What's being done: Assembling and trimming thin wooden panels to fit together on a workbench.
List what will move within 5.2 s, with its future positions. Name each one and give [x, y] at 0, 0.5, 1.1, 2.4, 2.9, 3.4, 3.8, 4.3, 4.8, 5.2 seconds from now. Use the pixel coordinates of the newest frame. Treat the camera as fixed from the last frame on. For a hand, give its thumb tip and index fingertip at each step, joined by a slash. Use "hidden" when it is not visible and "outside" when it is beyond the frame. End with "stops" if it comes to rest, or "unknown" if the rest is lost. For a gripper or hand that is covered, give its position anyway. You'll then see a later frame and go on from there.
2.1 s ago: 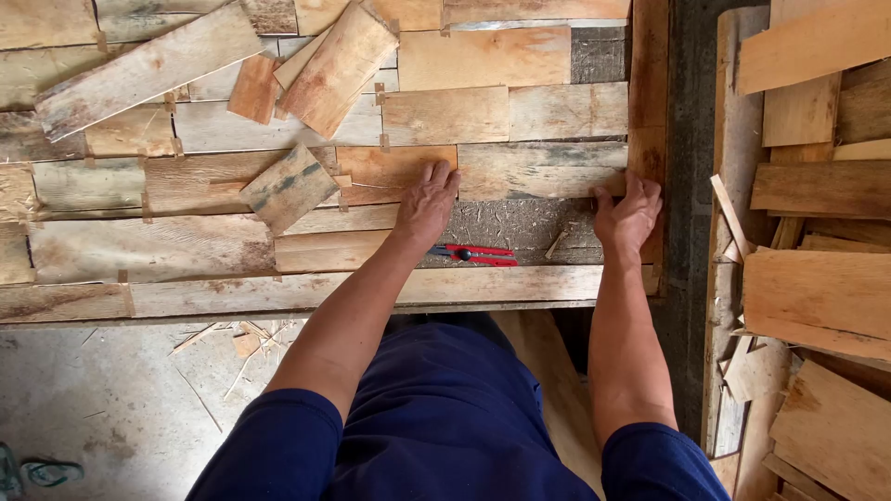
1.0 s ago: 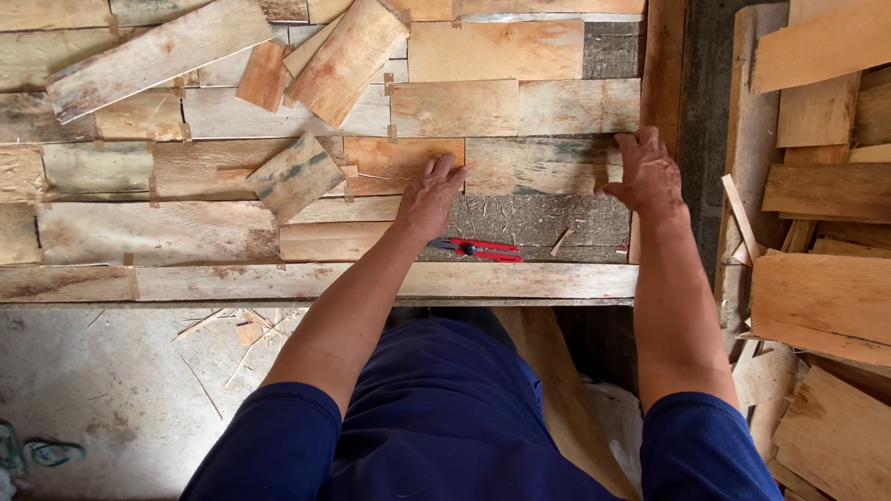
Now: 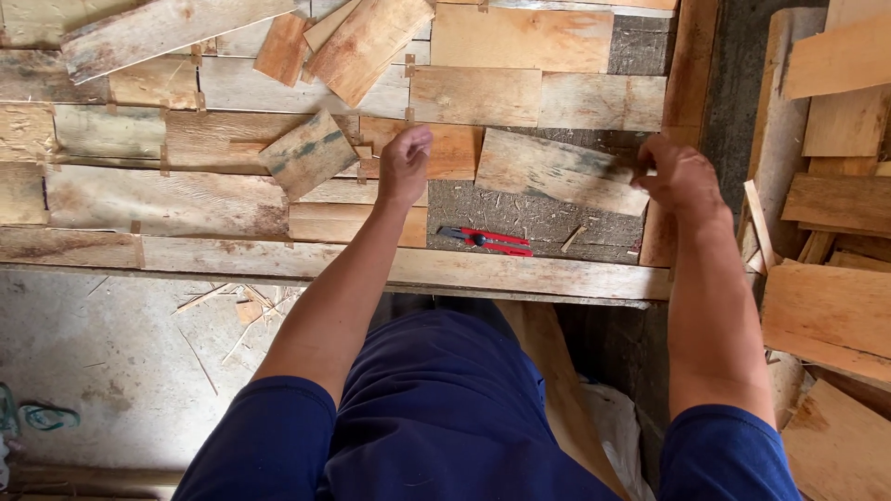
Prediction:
pale wood panel with dark green streaks: [562, 171] [568, 169] [477, 130] [473, 166] stops
red utility knife: [486, 241] [486, 241] [501, 245] [509, 142] [504, 115] [506, 109] [503, 106] [503, 108] [501, 119] [501, 130]
left hand: [426, 146]/[430, 128] [449, 183]/[451, 181] [460, 178]/[462, 160] [464, 197]/[454, 172] [477, 221]/[487, 157] [478, 222]/[490, 155] [478, 216]/[490, 156] stops
right hand: [636, 181]/[641, 163] [647, 176]/[642, 169] [526, 225]/[525, 223] [521, 171]/[522, 132] [507, 152]/[517, 112] [507, 157]/[518, 107] [518, 140]/[507, 110] [509, 151]/[516, 107] [515, 161]/[517, 121] [522, 172]/[515, 137]

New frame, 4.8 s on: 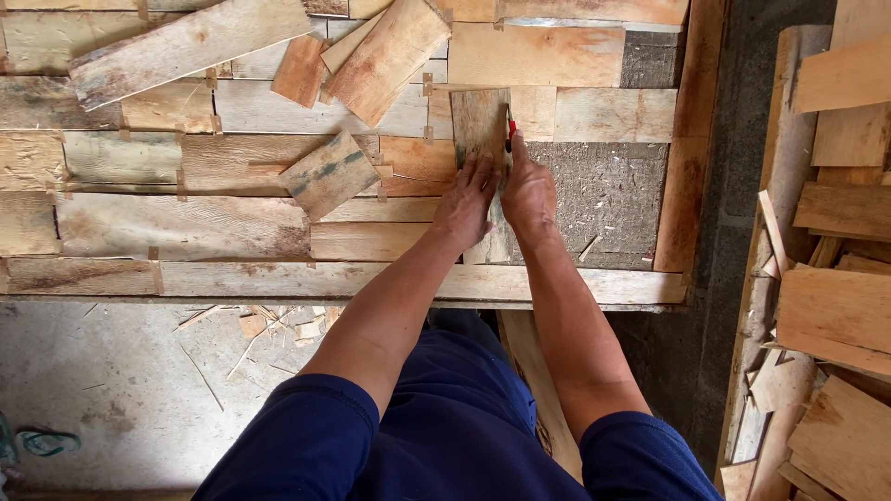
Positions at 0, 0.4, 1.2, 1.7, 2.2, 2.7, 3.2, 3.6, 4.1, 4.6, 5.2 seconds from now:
pale wood panel with dark green streaks: [483, 175] [483, 174] [484, 173] [481, 172] [483, 171] [479, 176] [479, 176] [479, 176] [479, 176] [535, 179] [559, 159]
red utility knife: [511, 132] [511, 143] [514, 174] [517, 216] [580, 258] [570, 251] [578, 247] [615, 231] [620, 249] [620, 249] [617, 230]
thin wood sliver: hidden hidden hidden [518, 139] [518, 139] [521, 132] [518, 126] [434, 160] [325, 203] stops
left hand: [491, 227]/[497, 168] [490, 224]/[499, 168] [482, 221]/[497, 167] [486, 224]/[496, 167] [488, 187]/[496, 173] [529, 153]/[513, 149] [523, 135]/[515, 137] [338, 170]/[343, 190] [466, 249]/[460, 247] [474, 254]/[472, 245] [477, 192]/[472, 186]
right hand: [524, 173]/[525, 133] [532, 183]/[523, 149] [524, 215]/[524, 177] [538, 259]/[528, 221] [578, 282]/[583, 271] [581, 270]/[582, 265] [597, 265]/[592, 255] [620, 255]/[626, 246] [517, 241]/[524, 233] [521, 231]/[522, 234] [586, 234]/[609, 222]

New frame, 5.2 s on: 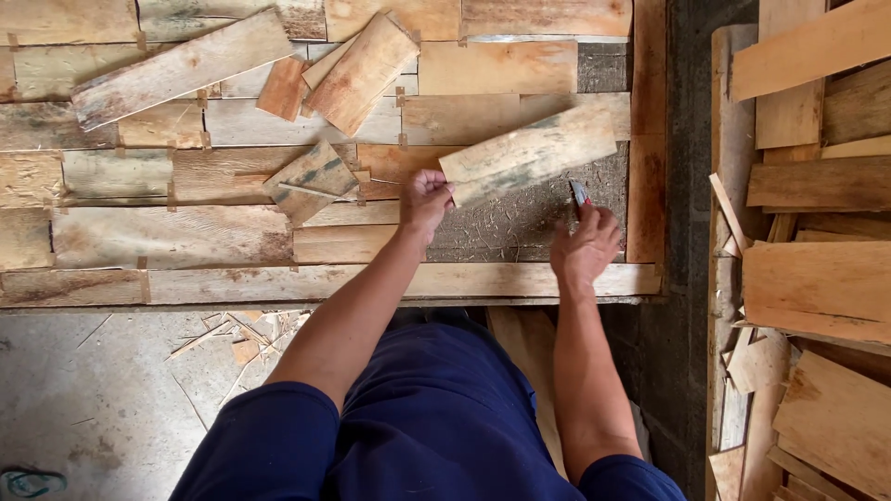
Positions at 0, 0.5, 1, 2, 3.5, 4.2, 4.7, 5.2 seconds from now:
pale wood panel with dark green streaks: [529, 153] [517, 123] [536, 171] [545, 172] stops
red utility knife: [585, 212] [531, 217] [495, 238] [495, 238] [495, 238] [492, 253] [424, 234] [285, 278]
left hand: [453, 185]/[448, 180] [440, 141]/[435, 135] [462, 173]/[457, 167] [480, 195]/[473, 169] [387, 215]/[381, 207] [287, 320]/[280, 325] [194, 341]/[199, 353] [133, 366]/[147, 380]
right hand: [557, 219]/[578, 206] [547, 225]/[538, 213] [536, 203]/[535, 195] [589, 198]/[627, 171] [539, 221]/[551, 203] [503, 249]/[501, 243] [428, 247]/[434, 234] [275, 294]/[293, 282]

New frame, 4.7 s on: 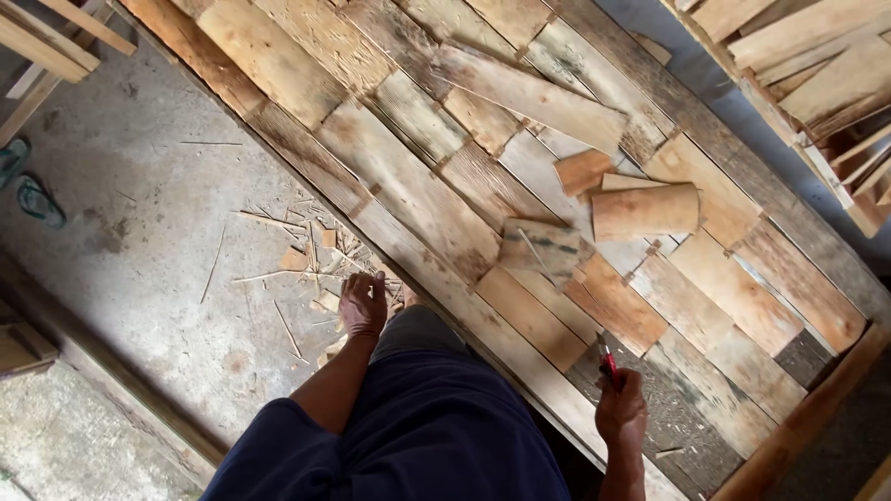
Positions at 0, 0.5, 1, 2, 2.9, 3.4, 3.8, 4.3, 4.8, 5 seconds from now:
red utility knife: [610, 366] [505, 309] [454, 239] outside outside outside [645, 8] [626, 14] stops
roll of brown paper tape: hidden hidden hidden outside outside outside [419, 90] [436, 114] [440, 123] [439, 125]
yellow plastic cup: hidden hidden hidden outside outside outside [637, 1] [630, 11] stops
left hand: [381, 274]/[374, 284] [317, 243]/[311, 260] [285, 162]/[272, 170] outside outside [362, 21]/outside [415, 131]/[431, 80] [435, 152]/[450, 103] [434, 157]/[455, 115] [434, 159]/[454, 114]
right hand: [606, 379]/[618, 374] [488, 313]/[507, 316] [443, 246]/[459, 244] outside outside outside [616, 19]/[670, 0] [604, 26]/[659, 8] [597, 36]/[656, 2] [592, 41]/outside

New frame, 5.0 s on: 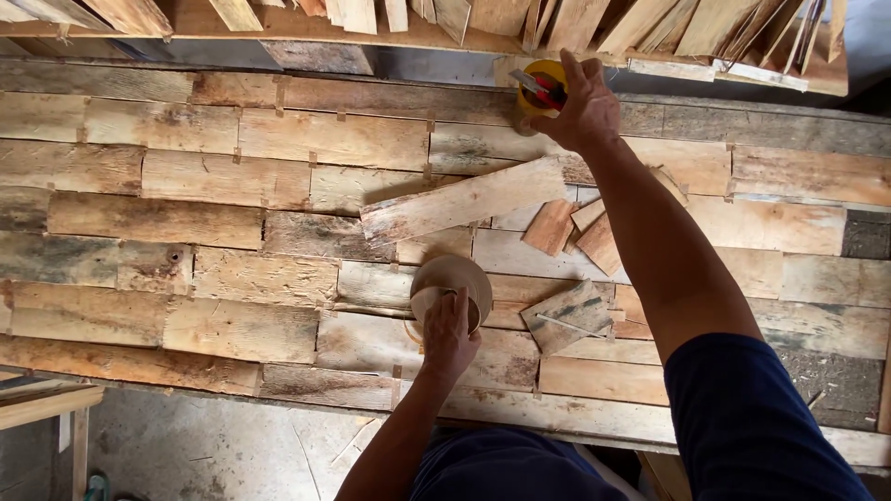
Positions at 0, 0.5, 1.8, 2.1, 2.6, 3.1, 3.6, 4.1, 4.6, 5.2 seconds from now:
red utility knife: [539, 90] [545, 247] [519, 315] [513, 316] [526, 337] stops
yellow plastic cup: [542, 92] [537, 105] [537, 105] [537, 105] [537, 105] [537, 105] [540, 98] [540, 97] [578, 116] [584, 130]
long pale wood strip: [464, 199] [464, 199] [464, 199] [464, 199] [455, 209] [455, 220] [452, 233] stops
narrow tan wood piece: [588, 214] [588, 214] [588, 214] [588, 214] [588, 214] [586, 224] [581, 245] stops
left hand: [473, 330]/[463, 286] [460, 345]/[456, 344] [434, 337]/[420, 304] [440, 296]/[428, 271] [447, 232]/[452, 189] [440, 237]/[457, 187] [529, 222]/[514, 172] [541, 213]/[532, 168] [540, 218]/[531, 172] [542, 221]/[532, 173]
right hand: [529, 131]/[567, 54] [539, 255]/[561, 239] [511, 337]/[525, 327] [509, 330]/[518, 316] [603, 234]/[592, 211] [611, 214]/[599, 204] [524, 131]/[566, 56] [529, 118]/[551, 64] [568, 138]/[595, 72] [576, 155]/[599, 91]

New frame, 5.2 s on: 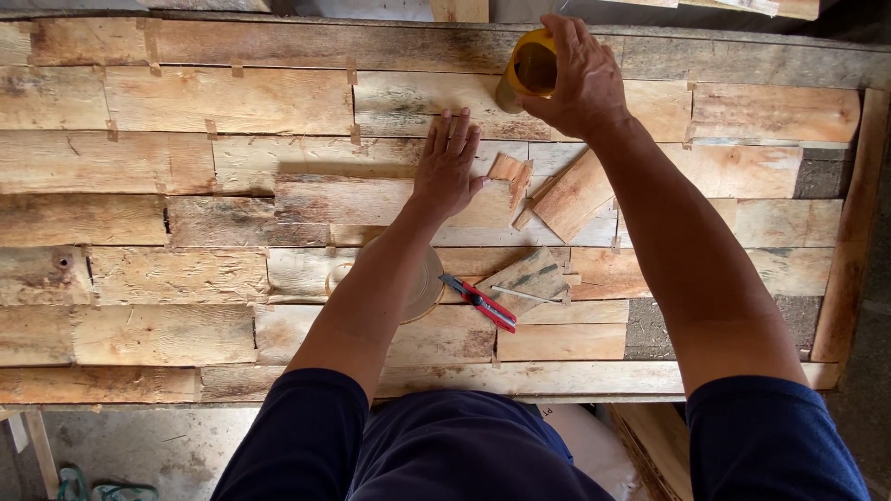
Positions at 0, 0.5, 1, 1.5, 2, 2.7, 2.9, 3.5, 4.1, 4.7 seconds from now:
red utility knife: [482, 302] [482, 302] [482, 302] [482, 302] [482, 302] [462, 294] [463, 295] [421, 305] [373, 302] [352, 295]
roll of brown paper tape: [401, 278] [401, 278] [401, 278] [401, 278] [401, 278] [386, 288] [384, 289] [375, 292] stops
yellow plastic cup: [532, 70] [530, 67] [524, 86] stops
left hand: [489, 180]/[476, 122] [492, 179]/[475, 128] [491, 182]/[475, 129] [464, 202]/[445, 148] [341, 279]/[340, 269] [341, 280]/[330, 266] [340, 273]/[336, 274] [322, 299]/[316, 279] [324, 316]/[314, 285] [322, 324]/[316, 291]
right hand: [524, 102]/[548, 19] [523, 101]/[545, 18] [520, 118]/[537, 41] [519, 133]/[555, 14] [494, 237]/[500, 221] [465, 322]/[474, 299] [464, 325]/[471, 303] [424, 347]/[436, 327] [381, 324]/[369, 315] [375, 315]/[346, 307]

